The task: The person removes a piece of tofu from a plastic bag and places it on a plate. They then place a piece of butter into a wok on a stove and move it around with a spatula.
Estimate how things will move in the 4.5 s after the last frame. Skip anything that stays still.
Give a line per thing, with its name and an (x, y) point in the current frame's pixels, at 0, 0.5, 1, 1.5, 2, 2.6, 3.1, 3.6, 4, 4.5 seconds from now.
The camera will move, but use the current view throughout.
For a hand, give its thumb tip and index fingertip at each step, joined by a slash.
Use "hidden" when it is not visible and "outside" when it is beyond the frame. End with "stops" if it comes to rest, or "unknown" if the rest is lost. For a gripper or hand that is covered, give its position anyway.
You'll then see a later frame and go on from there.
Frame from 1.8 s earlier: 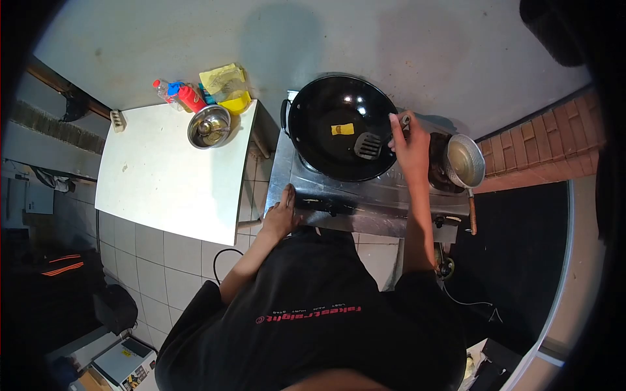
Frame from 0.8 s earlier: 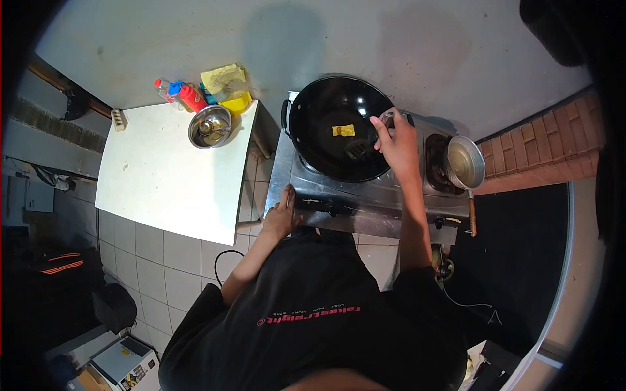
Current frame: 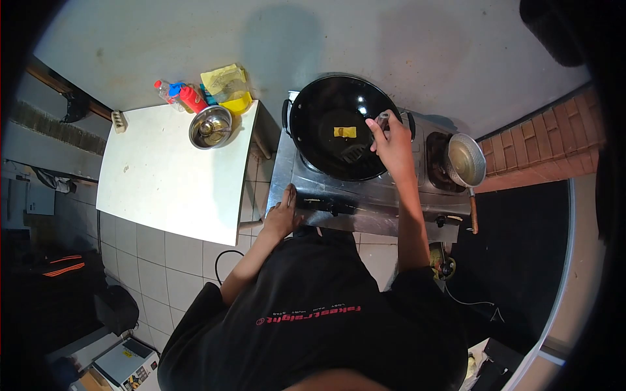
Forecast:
slotted metal spatula: (364, 145) (366, 143) (382, 148) (388, 160) (378, 163) (378, 163) (379, 164) (392, 149) (404, 141) (407, 138)
right hand: (369, 120)/(379, 127) (371, 120)/(381, 128) (391, 144)/(393, 148) (403, 160)/(404, 161) (392, 162)/(394, 159) (391, 161)/(395, 162) (405, 156)/(401, 165) (424, 143)/(412, 156) (427, 143)/(419, 155) (431, 139)/(422, 151)

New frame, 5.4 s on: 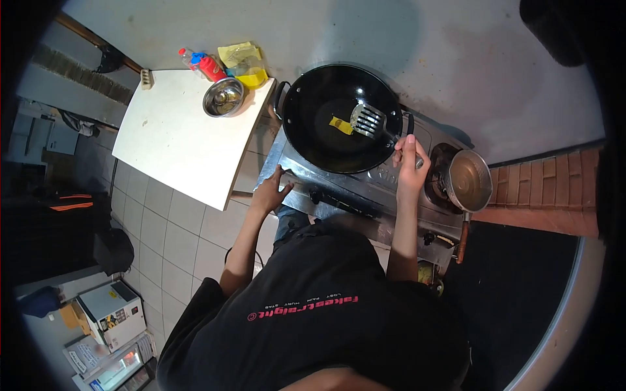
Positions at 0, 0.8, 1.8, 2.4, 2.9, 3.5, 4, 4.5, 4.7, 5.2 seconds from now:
slotted metal spatula: (383, 131) (377, 132) (382, 131) (378, 111) (370, 106) (381, 110) (372, 121) (355, 122) (360, 128) (358, 128)
left hand: (292, 186)/(281, 166) (294, 185)/(275, 164) (294, 185)/(279, 163) (285, 173)/(282, 168) (267, 169)/(273, 175) (276, 173)/(280, 181) (283, 178)/(288, 183) (276, 179)/(283, 183) stops
right hand: (412, 136)/(398, 149) (414, 142)/(400, 150) (411, 137)/(398, 147) (396, 90)/(396, 109) (389, 83)/(389, 99) (393, 92)/(395, 108) (379, 116)/(386, 116) (357, 106)/(366, 107) stops

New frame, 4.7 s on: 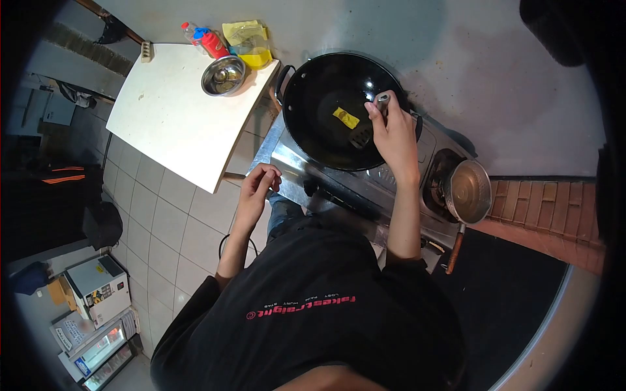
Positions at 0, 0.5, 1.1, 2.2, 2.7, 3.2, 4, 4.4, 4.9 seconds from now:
right hand: (370, 104)/(380, 106) (368, 104)/(378, 107) (374, 103)/(383, 106) (380, 107)/(387, 110) (381, 105)/(388, 109) (383, 105)/(390, 108) (386, 109)/(392, 112) (381, 110)/(388, 113) (376, 106)/(383, 108)

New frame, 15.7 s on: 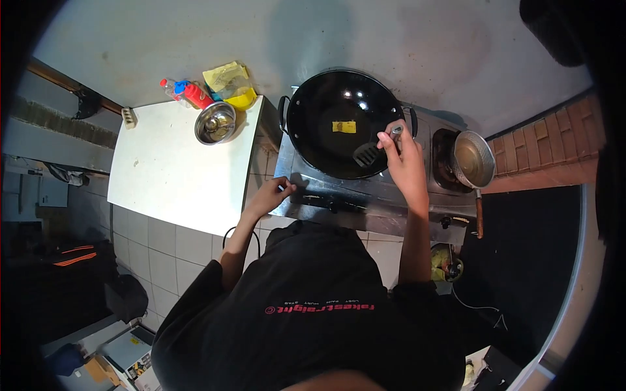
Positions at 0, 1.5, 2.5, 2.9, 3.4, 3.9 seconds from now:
slotted metal spatula: (377, 148) (354, 118) (365, 97) (376, 81) (377, 84) (347, 80)
left hand: (295, 187)/(289, 191) (300, 195)/(296, 182) (303, 197)/(295, 185) (299, 199)/(296, 185) (301, 201)/(297, 186) (298, 196)/(295, 184)
right hand: (381, 132)/(389, 136) (359, 111)/(365, 116) (376, 74)/(383, 82) (382, 45)/(390, 54) (388, 50)/(394, 58) (354, 45)/(360, 51)

